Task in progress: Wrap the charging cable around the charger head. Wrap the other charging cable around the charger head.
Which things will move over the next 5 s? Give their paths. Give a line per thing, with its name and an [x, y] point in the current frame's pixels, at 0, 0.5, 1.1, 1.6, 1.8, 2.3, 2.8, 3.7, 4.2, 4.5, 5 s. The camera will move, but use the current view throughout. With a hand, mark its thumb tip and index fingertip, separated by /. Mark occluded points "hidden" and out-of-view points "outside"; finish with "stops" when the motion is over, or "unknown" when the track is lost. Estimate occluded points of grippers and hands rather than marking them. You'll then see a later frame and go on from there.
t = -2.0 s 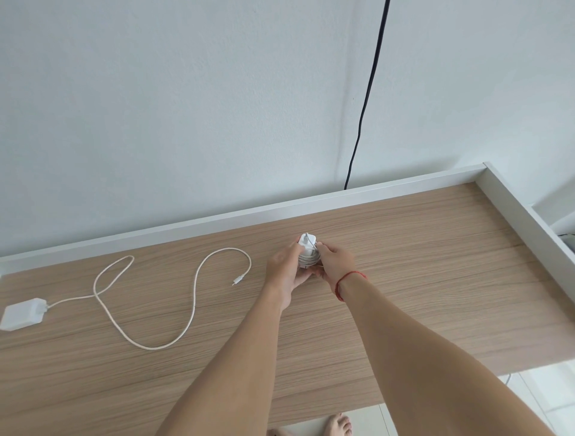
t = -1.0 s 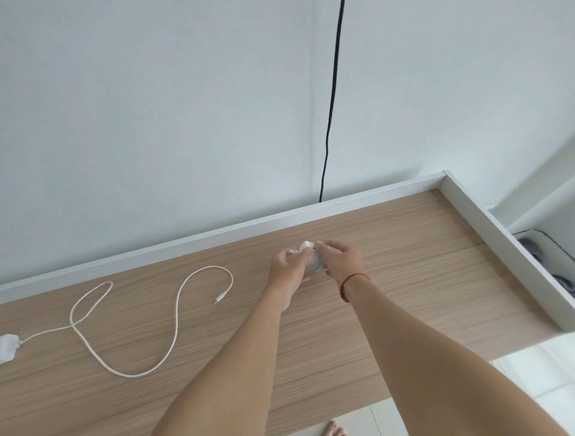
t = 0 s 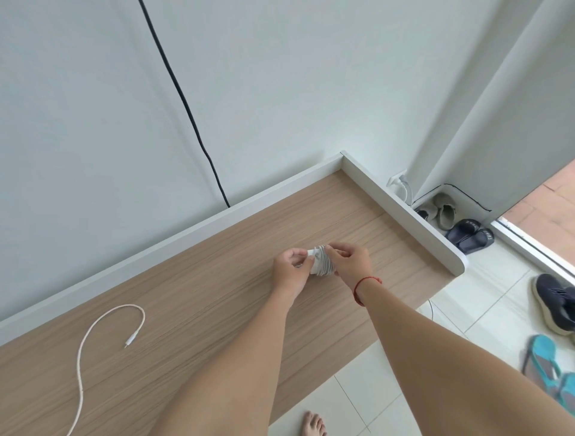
white charger with white cable: [80, 373] [80, 373] [80, 373] [80, 373] [80, 373] outside outside outside outside outside outside
left hand: [311, 256]/[308, 254] [317, 253]/[312, 255] [287, 251]/[284, 245] [87, 310]/[81, 296] outside outside outside outside outside outside outside
right hand: [326, 247]/[326, 245] [327, 253]/[327, 247] [328, 239]/[332, 238] [115, 293]/[133, 278] outside outside outside outside outside outside outside

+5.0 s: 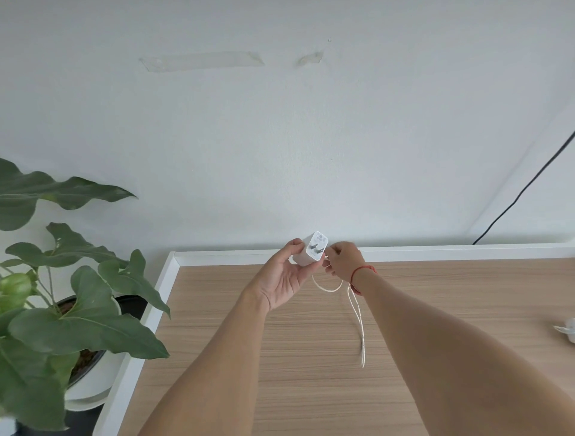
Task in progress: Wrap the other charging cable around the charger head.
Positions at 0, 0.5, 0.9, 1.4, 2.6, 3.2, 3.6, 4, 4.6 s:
white charger with white cable: [311, 249] [311, 245] [312, 233] [300, 243] [325, 239] [306, 207] [304, 205] [307, 238] [333, 233]
left hand: [309, 247]/[306, 244] [313, 240]/[313, 235] [315, 232]/[314, 226] [299, 240]/[299, 227] [333, 233]/[333, 234] [301, 197]/[305, 200] [303, 196]/[304, 198] [320, 224]/[320, 227] [340, 219]/[341, 223]
right hand: [331, 252]/[327, 261] [339, 275]/[328, 274] [325, 286]/[325, 271] [326, 260]/[326, 272] [329, 220]/[330, 220] [338, 256]/[334, 261] [331, 239]/[332, 253] [318, 240]/[320, 253] [329, 205]/[326, 222]

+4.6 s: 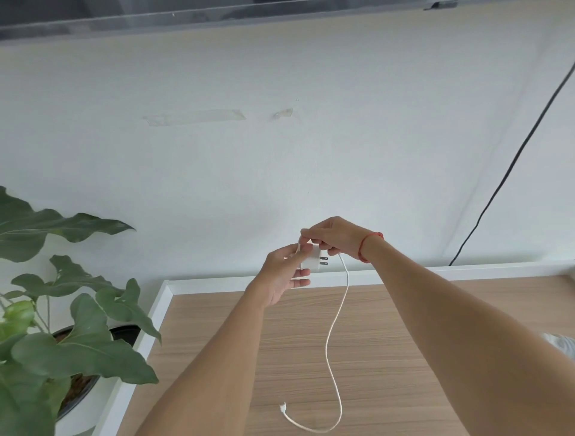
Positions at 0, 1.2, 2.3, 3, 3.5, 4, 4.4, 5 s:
white charger with white cable: [310, 257] [297, 256] [299, 258] [287, 261] [296, 260] [274, 269] [302, 258] [304, 282]
left hand: [313, 244]/[315, 248] [295, 242]/[304, 244] [304, 242]/[308, 249] [288, 251]/[292, 261] [300, 248]/[306, 252] [289, 259]/[292, 269] [303, 244]/[310, 247] [301, 267]/[306, 271]
right hand: [303, 232]/[302, 247] [310, 265]/[302, 262] [291, 225]/[295, 238] [287, 284]/[295, 287] [292, 241]/[297, 255] [287, 273]/[293, 287] [298, 232]/[308, 249] [318, 294]/[314, 296]

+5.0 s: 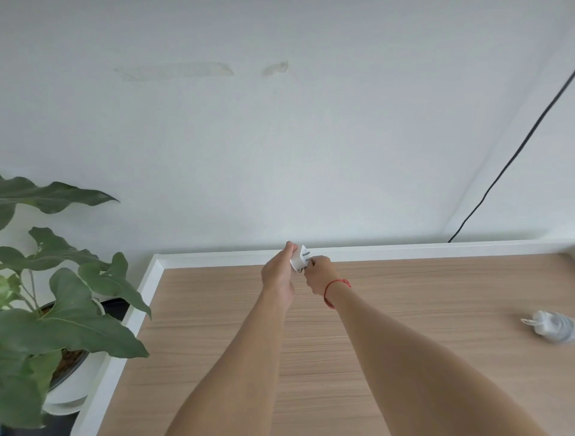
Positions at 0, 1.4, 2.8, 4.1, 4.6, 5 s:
white charger with white cable: [299, 258] [324, 299] [319, 303] [320, 307] [319, 306] [315, 307]
left hand: [296, 243]/[301, 247] [317, 289]/[332, 292] [316, 309]/[312, 299] [320, 313]/[321, 296] [322, 318]/[320, 296] [324, 319]/[323, 295]
right hand: [313, 271]/[309, 272] [329, 302]/[327, 302] [326, 300]/[330, 308] [317, 295]/[319, 296] [311, 302]/[314, 300] [314, 306]/[315, 304]

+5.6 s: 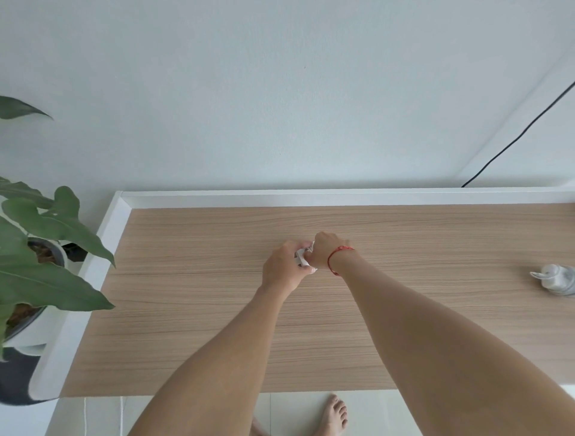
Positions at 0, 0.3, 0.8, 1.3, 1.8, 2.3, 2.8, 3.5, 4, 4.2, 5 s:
left hand: [315, 267]/[312, 243] [316, 268]/[314, 243] [307, 255]/[318, 247] [305, 255]/[306, 247] [302, 254]/[302, 247] [306, 259]/[302, 251] [311, 253]/[304, 254] [309, 251]/[306, 247] [300, 251]/[302, 247] [302, 250]/[301, 247] [299, 248]/[311, 243]
right hand: [310, 253]/[316, 253] [310, 255]/[321, 258] [308, 261]/[323, 264] [312, 263]/[314, 256] [317, 256]/[315, 249] [308, 261]/[308, 254] [306, 265]/[313, 250] [309, 257]/[312, 254] [309, 251]/[314, 251] [313, 257]/[314, 251] [309, 256]/[307, 246]

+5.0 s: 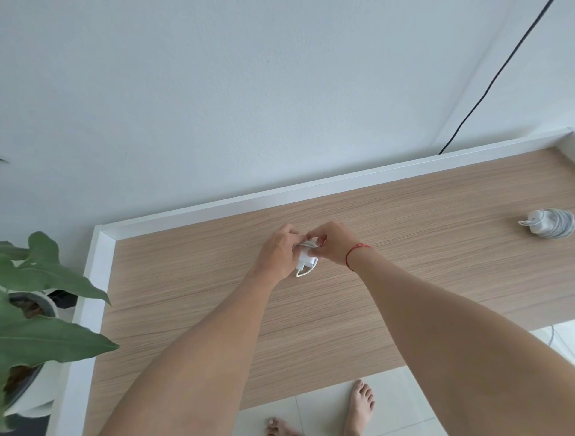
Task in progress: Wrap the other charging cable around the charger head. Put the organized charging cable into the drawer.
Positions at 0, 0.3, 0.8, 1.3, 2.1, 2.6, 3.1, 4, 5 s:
white charger with white cable: [307, 254] [307, 253] [306, 252] [342, 242] [550, 256] stops
wood-front drawer with white interior: hidden hidden hidden hidden hidden [471, 379] [408, 357] [432, 400] outside
left hand: [296, 245]/[308, 237] [297, 249]/[299, 236] [296, 243]/[298, 239] [340, 230]/[334, 227] [542, 252]/[529, 247] [437, 362]/[435, 369] [372, 382]/[372, 378] [384, 430]/outside [514, 412]/[486, 400]
right hand: [308, 250]/[304, 241] [309, 248]/[305, 235] [306, 255]/[312, 238] [345, 252]/[347, 232] outside/[552, 253] [526, 348]/[511, 342] [458, 362]/[443, 365] [477, 396]/[465, 392] [555, 378]/[529, 362]

